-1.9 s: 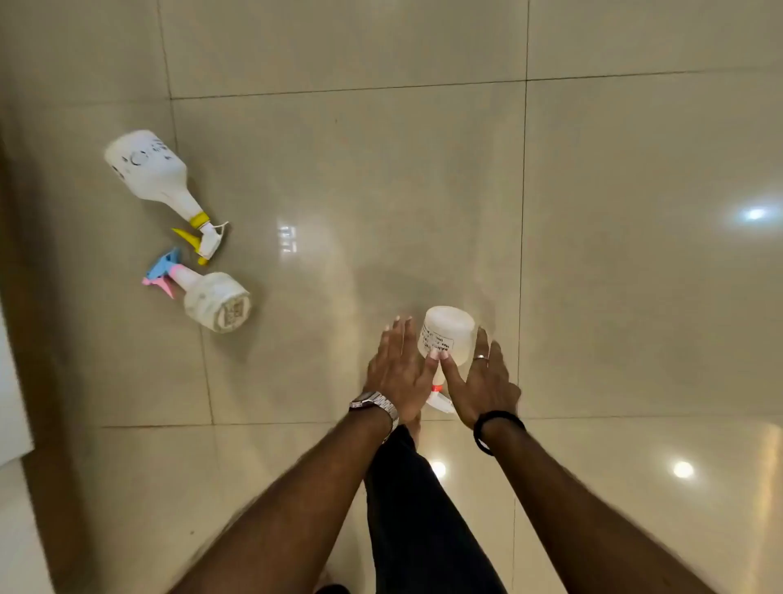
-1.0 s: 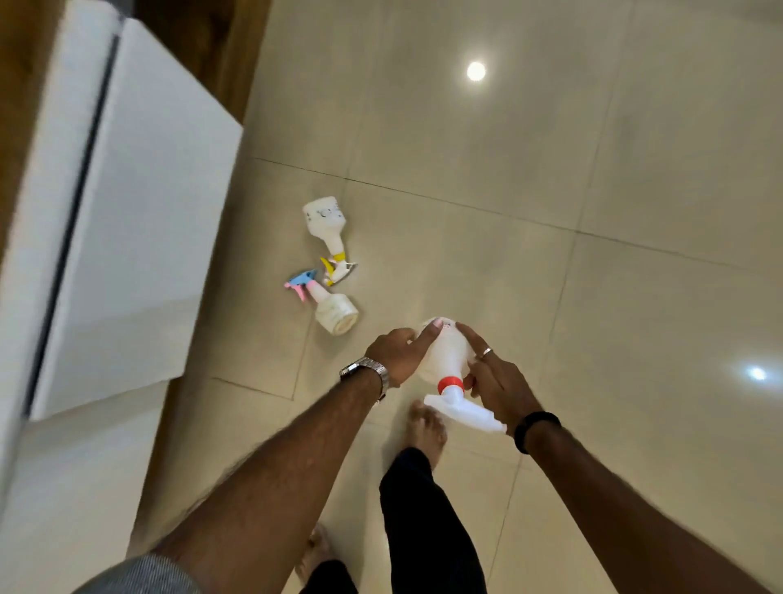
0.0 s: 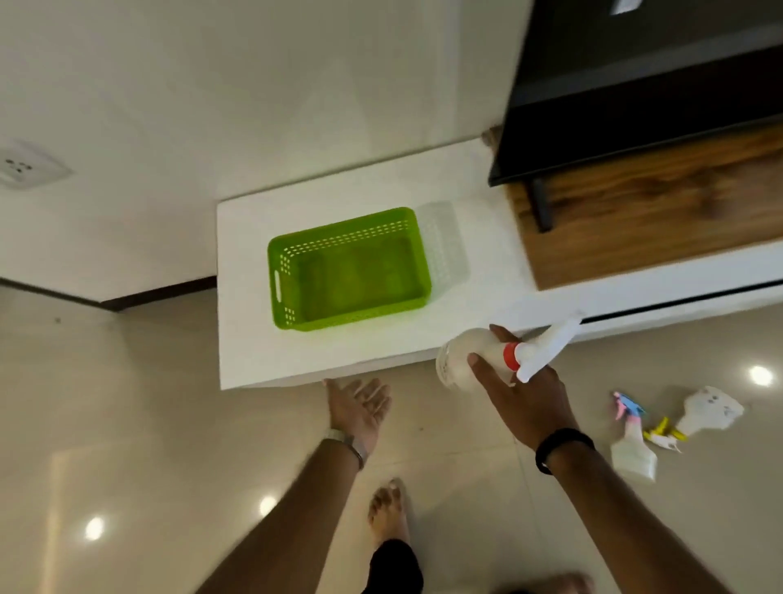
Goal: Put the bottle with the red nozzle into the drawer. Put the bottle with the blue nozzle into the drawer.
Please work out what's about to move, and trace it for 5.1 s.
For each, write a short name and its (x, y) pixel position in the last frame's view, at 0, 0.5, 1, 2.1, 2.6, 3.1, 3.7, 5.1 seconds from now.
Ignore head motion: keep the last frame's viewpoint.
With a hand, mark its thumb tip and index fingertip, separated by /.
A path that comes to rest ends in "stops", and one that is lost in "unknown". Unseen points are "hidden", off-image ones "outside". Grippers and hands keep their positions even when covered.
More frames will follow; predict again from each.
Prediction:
spray bottle with red collar and white nozzle: (483, 359) (394, 360) (367, 367) (327, 492) (319, 506) (315, 511) hidden hidden
white drawer: (391, 365) (401, 364) (407, 371) (415, 453) stops
left hand: (326, 380)/(361, 381) (221, 381)/(231, 374) (224, 407)/(236, 403) (249, 584)/(247, 566) (270, 536)/(270, 514) (276, 543)/(270, 511) (358, 513)/(348, 447) (648, 475)/(622, 435)
right hand: (470, 358)/(488, 328) (393, 365)/(416, 326) (364, 371)/(387, 332) (328, 508)/(338, 467) (324, 519)/(322, 480) (328, 526)/(327, 479) (424, 532)/(414, 480) (627, 461)/(661, 458)

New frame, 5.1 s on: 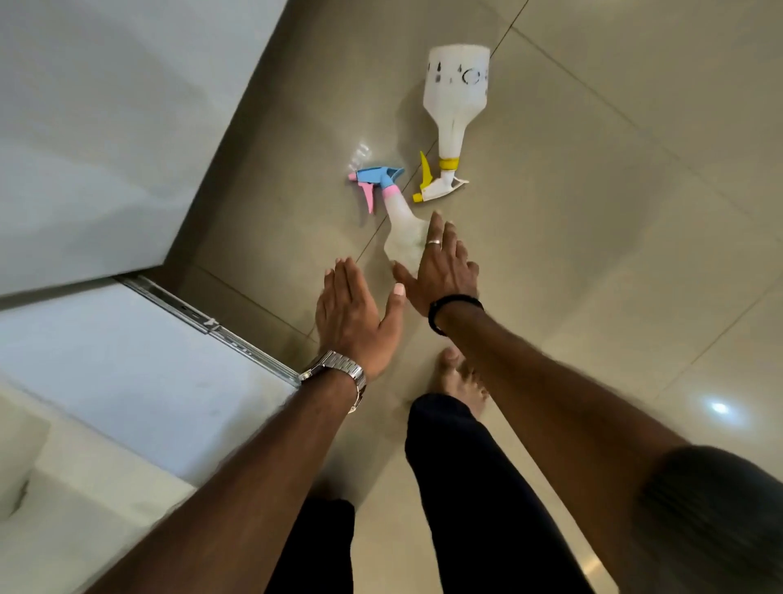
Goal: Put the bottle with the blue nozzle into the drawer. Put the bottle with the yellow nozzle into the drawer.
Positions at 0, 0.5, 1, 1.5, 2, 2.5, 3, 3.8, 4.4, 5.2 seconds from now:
spray bottle with blue and pink nozzle: (405, 233) (415, 267) (134, 257) outside outside (126, 584) (137, 584) stops
spray bottle with yellow nozzle: (454, 104) (454, 104) (454, 104) (454, 104) (454, 104) (454, 104) (454, 104) (454, 104) (454, 104) (458, 129)
left hand: (392, 286)/(343, 254) (400, 289)/(370, 281) (123, 390)/(20, 258) outside outside outside outside outside (370, 207)/(319, 135) (395, 246)/(356, 205)
right hand: (395, 265)/(438, 218) (386, 317)/(445, 252) (156, 368)/(87, 253) outside outside outside outside/(100, 582) (112, 524)/(75, 422) (461, 196)/(471, 119) (459, 161)/(473, 165)

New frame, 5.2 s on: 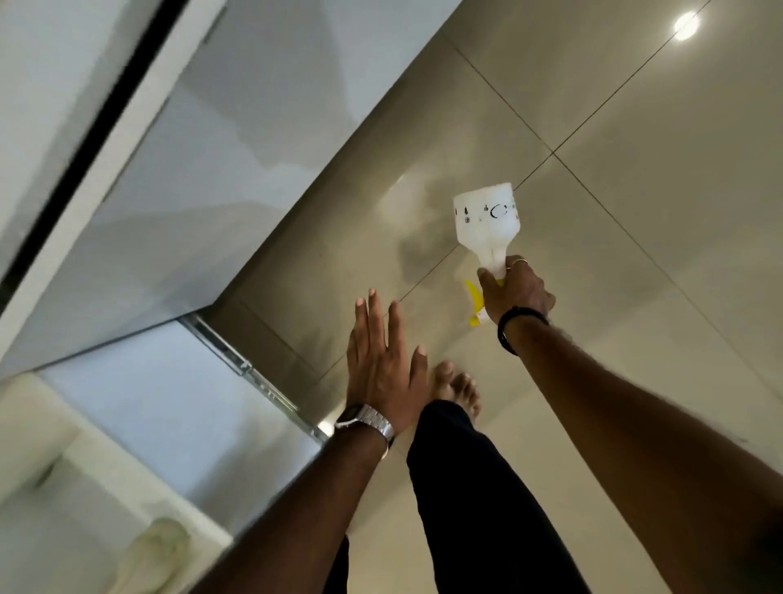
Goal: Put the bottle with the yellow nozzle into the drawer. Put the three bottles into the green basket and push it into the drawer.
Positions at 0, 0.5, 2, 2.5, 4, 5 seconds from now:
spray bottle with yellow nozzle: (488, 233) (444, 298) (135, 568) (144, 581) stops
left hand: (419, 346)/(392, 302) (378, 383)/(348, 334) outside outside outside outside
right hand: (484, 268)/(496, 271) (453, 356)/(469, 319) outside outside outside/(78, 584) outside

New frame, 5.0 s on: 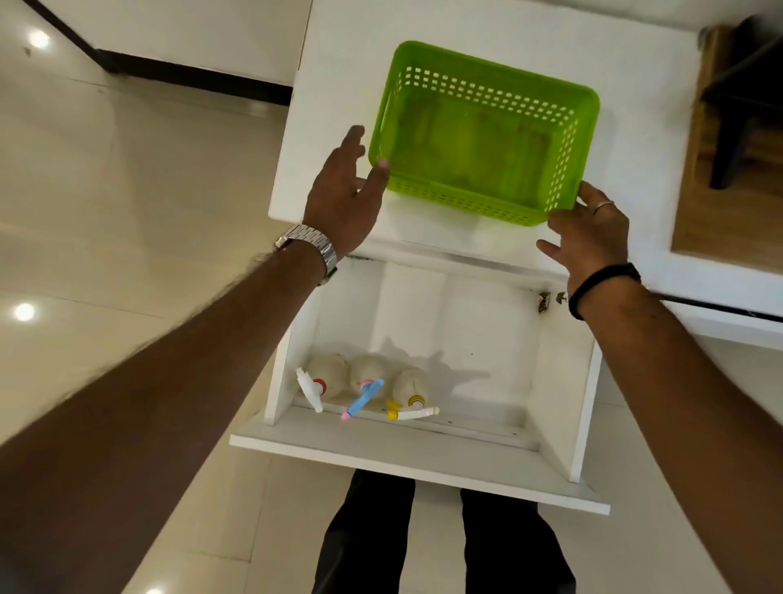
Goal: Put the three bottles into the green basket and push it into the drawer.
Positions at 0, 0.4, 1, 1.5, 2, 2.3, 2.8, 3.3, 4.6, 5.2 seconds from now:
spray bottle with red collar and white nozzle: (324, 376) (324, 376) (324, 376) (324, 376) (324, 376) (324, 376) (324, 376) (324, 376) (503, 364) (532, 143)
spray bottle with blue and pink nozzle: (369, 377) (369, 377) (369, 377) (369, 377) (380, 369) (409, 337) (410, 144) stops
spray bottle with yellow nozzle: (412, 392) (412, 392) (412, 392) (412, 392) (421, 393) (475, 370) (470, 169) (448, 199) (455, 202) (455, 202)
green plastic basket: (483, 133) (468, 178) (464, 185) stops
left hand: (385, 161)/(364, 126) (372, 244)/(371, 216) (342, 314)/(338, 297) (392, 379)/(389, 356) (375, 388)/(386, 374) (409, 335)/(416, 313) (406, 88)/(398, 72) (424, 103)/(419, 65) (337, 246)/(328, 205) (354, 180)/(344, 155)
right hand: (554, 220)/(566, 188) (543, 264)/(552, 231) (557, 291)/(563, 282) (471, 372)/(466, 352) (424, 404)/(421, 383) (492, 337)/(494, 319) (506, 103)/(510, 99) (459, 186)/(462, 157) (528, 380)/(545, 362) (562, 121)/(572, 119)

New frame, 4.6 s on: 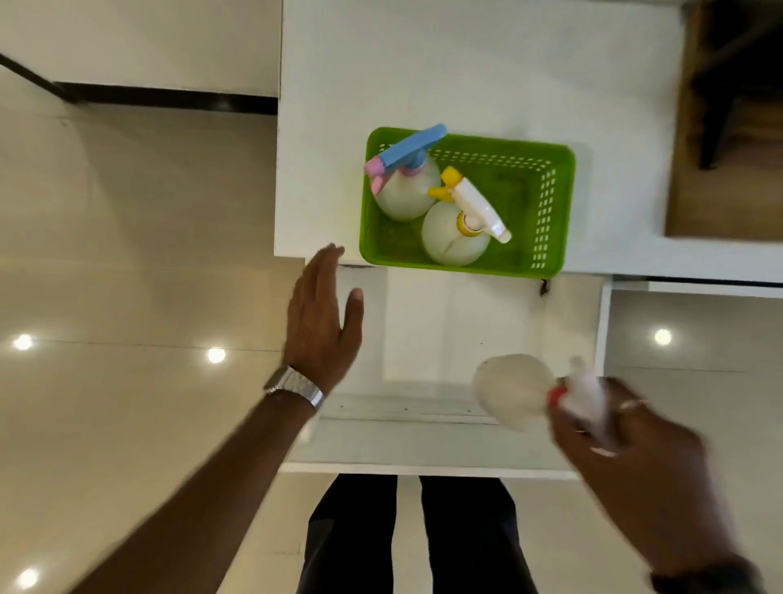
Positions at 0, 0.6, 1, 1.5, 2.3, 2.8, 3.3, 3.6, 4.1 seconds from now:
spray bottle with red collar and white nozzle: (526, 392) (531, 176) (525, 182) (511, 234) (438, 354) (411, 362) stops
spray bottle with blue and pink nozzle: (407, 184) (407, 184) (407, 184) (397, 235) (372, 349) (349, 362) (353, 356) stops
spray bottle with yellow nozzle: (459, 230) (459, 230) (459, 230) (455, 279) (403, 380) (379, 389) (383, 383) stops
green plastic basket: (467, 202) (467, 202) (467, 202) (462, 256) (411, 368) (387, 375) stops
white drawer: (447, 371) (447, 371) (447, 371) (447, 371) (447, 371) (447, 371) (447, 371) (458, 366) (469, 306)
left hand: (354, 291)/(338, 250) (359, 223)/(345, 198) (367, 214)/(359, 202) (362, 281)/(360, 275) (358, 391)/(353, 377) (349, 458)/(343, 439) (345, 447)/(368, 461) (336, 410)/(357, 439) (351, 293)/(375, 320)
right hand: (553, 409)/(564, 387) (559, 158)/(567, 150) (573, 194)/(592, 143) (549, 298)/(540, 278) (463, 398)/(460, 370) (434, 399)/(430, 375) (537, 477)/(511, 497) (546, 427)/(529, 448) (563, 314)/(540, 325)

